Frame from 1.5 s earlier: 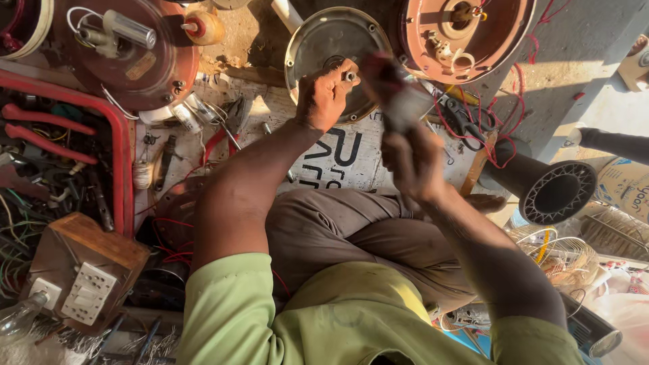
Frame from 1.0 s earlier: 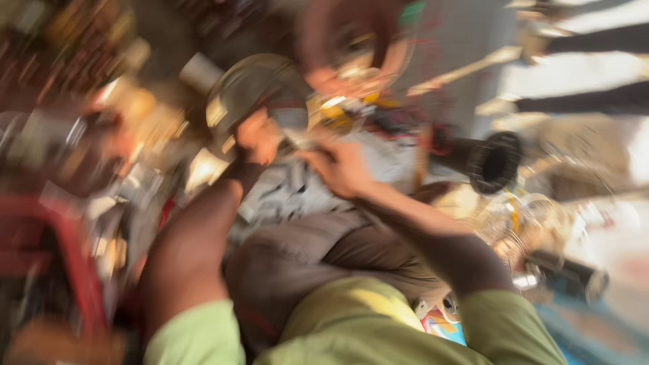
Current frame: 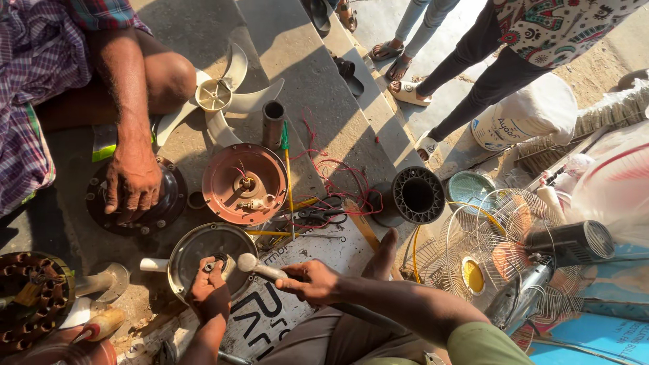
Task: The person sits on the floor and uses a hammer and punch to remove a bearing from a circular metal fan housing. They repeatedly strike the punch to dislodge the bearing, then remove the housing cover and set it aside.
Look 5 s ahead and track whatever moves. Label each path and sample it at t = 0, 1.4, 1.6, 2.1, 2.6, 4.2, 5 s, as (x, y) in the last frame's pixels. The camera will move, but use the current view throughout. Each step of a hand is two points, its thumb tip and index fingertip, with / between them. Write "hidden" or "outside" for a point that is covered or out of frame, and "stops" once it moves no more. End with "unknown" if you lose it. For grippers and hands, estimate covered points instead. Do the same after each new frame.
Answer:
hammer with black handle: (314, 294) (285, 249) (257, 244) (266, 240) (320, 256) (354, 262) (354, 262)
round silver fan housing cover with shaft: (213, 264) (208, 221) (209, 226) (200, 225) (202, 224) (226, 266) (227, 264)
left hand: (219, 263)/(217, 260) (227, 215)/(228, 209) (233, 219)/(232, 214) (227, 219)/(223, 214) (228, 214)/(226, 209) (233, 265)/(227, 258) (228, 318)/(217, 318)
right hand: (278, 282)/(279, 278) (280, 228)/(273, 222) (260, 248)/(255, 238) (263, 226)/(262, 218) (295, 242)/(309, 246) (279, 285)/(278, 273) (310, 294)/(313, 284)

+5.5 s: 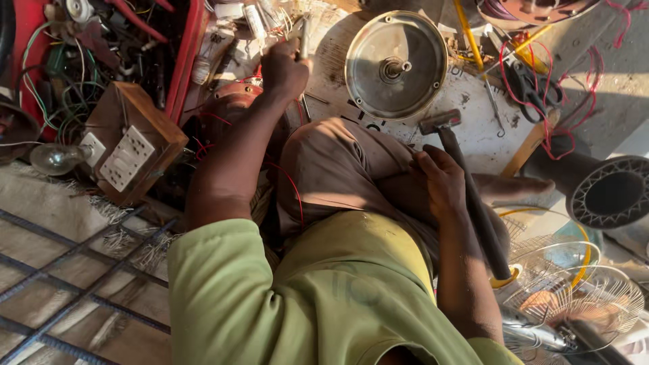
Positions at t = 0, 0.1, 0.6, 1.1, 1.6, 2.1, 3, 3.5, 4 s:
hammer with black handle: (469, 195) (469, 195) (469, 195) (469, 195) (469, 195) (469, 195) (484, 195) (553, 193) (531, 193)
round silver fan housing cover with shaft: (396, 65) (396, 65) (396, 65) (396, 65) (396, 65) (422, 63) (422, 70) (418, 80) (414, 81)
steel rod punch: (304, 43) (313, 71) (305, 66) (429, 100) (482, 74) (459, 65) (455, 37) (466, 79) (471, 84)
left hand: (306, 67)/(303, 52) (311, 85)/(309, 73) (300, 79)/(302, 75) (408, 112)/(420, 110) (370, 97)/(378, 70) (428, 99)/(439, 62) (443, 58)/(421, 75) (444, 81)/(449, 79) (441, 89)/(438, 86)
right hand: (425, 157)/(423, 150) (424, 161)/(421, 154) (436, 163)/(433, 157) (442, 114)/(454, 86) (499, 83)/(509, 72) (463, 76)/(469, 64) (467, 161)/(478, 149) (547, 167)/(562, 117) (519, 172)/(504, 154)

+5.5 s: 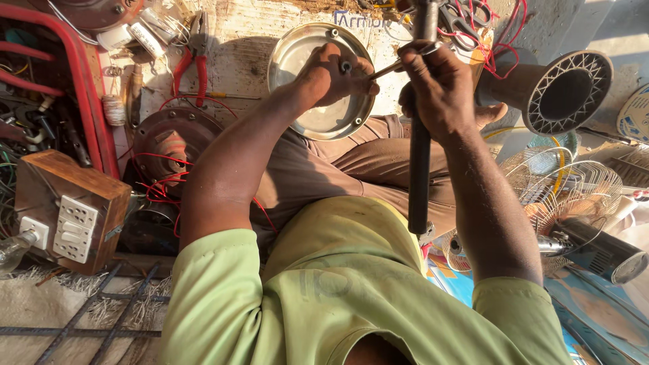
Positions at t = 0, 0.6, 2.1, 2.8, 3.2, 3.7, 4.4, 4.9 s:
hammer with black handle: (422, 106) (399, 110) (433, 93) (472, 162) (451, 203) (412, 110) (413, 109) (458, 142)
round silver fan housing cover with shaft: (322, 81) (318, 74) (340, 57) (319, 57) (300, 91) (311, 64) (323, 61) (301, 51)
steel rod punch: (404, 62) (374, 56) (400, 30) (369, 30) (350, 57) (378, 34) (389, 35) (359, 31)
left hand: (378, 91)/(367, 77) (366, 73)/(366, 67) (392, 52)/(392, 32) (365, 46)/(364, 46) (352, 45)/(342, 45) (367, 61)/(371, 52) (383, 57)/(384, 45) (354, 43)/(336, 60)
right hand: (409, 55)/(404, 54) (380, 64)/(386, 33) (404, 28)/(399, 21) (453, 110)/(478, 47) (449, 137)/(466, 77) (379, 44)/(385, 15) (387, 42)/(381, 27) (440, 117)/(480, 52)

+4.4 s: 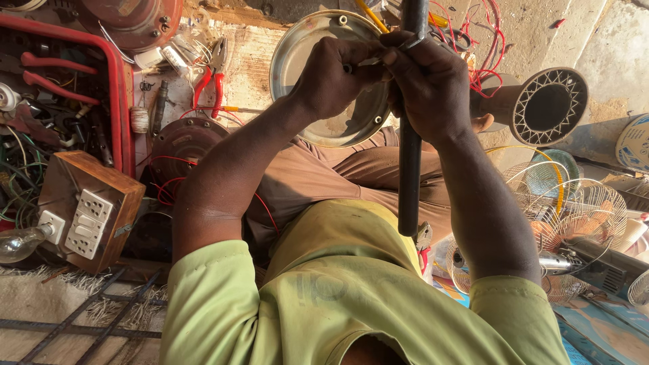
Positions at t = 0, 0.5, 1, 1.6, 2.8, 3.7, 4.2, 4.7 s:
hammer with black handle: (411, 112) (451, 137) (527, 151) (423, 153) (412, 151) (412, 151) (442, 146) (446, 141)
round silver fan housing cover with shaft: (333, 79) (314, 73) (312, 66) (308, 81) (324, 97) (323, 85) (317, 75) (320, 73)
steel rod punch: (390, 54) (366, 54) (365, 51) (318, 117) (413, 64) (373, 63) (353, 50) (365, 51)
left hand: (386, 73)/(388, 63) (361, 65)/(345, 80) (365, 64)/(363, 57) (344, 41)/(347, 41) (363, 49)/(354, 61) (373, 80)/(367, 76) (355, 64)/(352, 67) (361, 63)/(357, 66)
right hand: (388, 58)/(383, 47) (438, 121)/(470, 62) (422, 133)/(422, 136) (409, 128)/(421, 90) (432, 54)/(438, 46) (384, 74)/(394, 47) (427, 107)/(429, 88) (440, 96)/(448, 47)

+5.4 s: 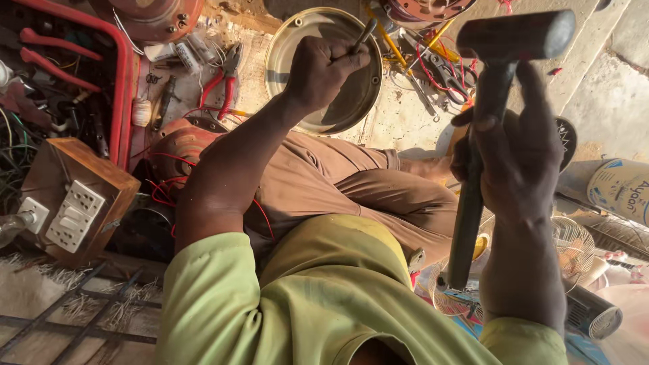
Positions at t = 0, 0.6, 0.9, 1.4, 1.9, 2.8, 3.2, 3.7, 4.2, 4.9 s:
hammer with black handle: (485, 147) (421, 128) (416, 137) (390, 133) (458, 136) (414, 123) (460, 153) (574, 220) (450, 130) (419, 132)
round silver fan housing cover with shaft: (323, 71) (322, 108) (321, 109) (321, 107) (327, 93) (337, 100) (330, 89) (328, 86) (333, 88) (339, 95)
steel rod punch: (361, 39) (397, 78) (397, 86) (375, 83) (373, 62) (383, 79) (374, 71) (378, 67) (377, 65) (391, 75)
left hand: (364, 59)/(362, 65) (381, 95)/(368, 89) (373, 106)/(365, 83) (375, 103)/(372, 86) (367, 76)/(372, 81) (384, 95)/(377, 83) (372, 83)/(370, 83) (376, 84)/(377, 74) (378, 80)/(371, 76) (391, 92)/(390, 81)
right hand: (491, 126)/(519, 78) (408, 61)/(402, 57) (414, 70)/(407, 64) (379, 77)/(373, 70) (450, 108)/(485, 58) (394, 78)/(388, 70) (451, 129)/(486, 71) (515, 151)/(495, 146) (423, 101)/(442, 56) (395, 74)/(388, 76)

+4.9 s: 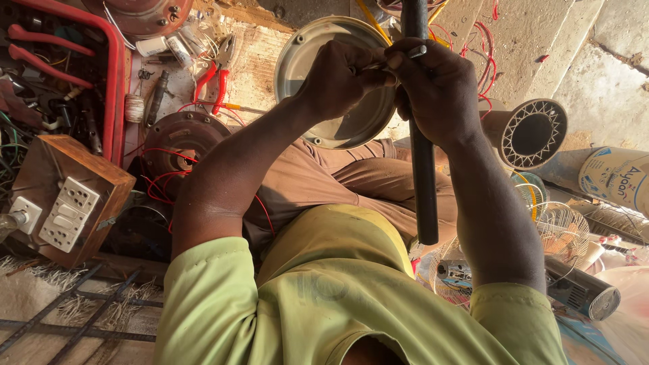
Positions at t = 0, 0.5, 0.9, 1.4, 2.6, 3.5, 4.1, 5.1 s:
hammer with black handle: (420, 117) (420, 118) (416, 111) (419, 114) (474, 120) (403, 127) (379, 129) (454, 139)
round silver fan housing cover with shaft: (338, 83) (336, 81) (337, 86) (337, 82) (323, 85) (316, 108) (316, 113) (330, 89)
steel rod punch: (390, 61) (390, 58) (385, 58) (385, 59) (373, 48) (389, 81) (368, 86) (334, 55)
left hand: (390, 79)/(389, 69) (391, 79)/(393, 59) (384, 75)/(383, 73) (380, 75)/(380, 69) (360, 66)/(358, 68) (368, 102)/(360, 85) (356, 103)/(357, 90) (346, 71)/(349, 76)
right hand: (395, 58)/(388, 61) (393, 58)/(387, 60) (389, 57)/(381, 58) (390, 67)/(396, 34) (460, 92)/(473, 52) (390, 76)/(388, 72) (363, 88)/(358, 89) (439, 115)/(436, 93)

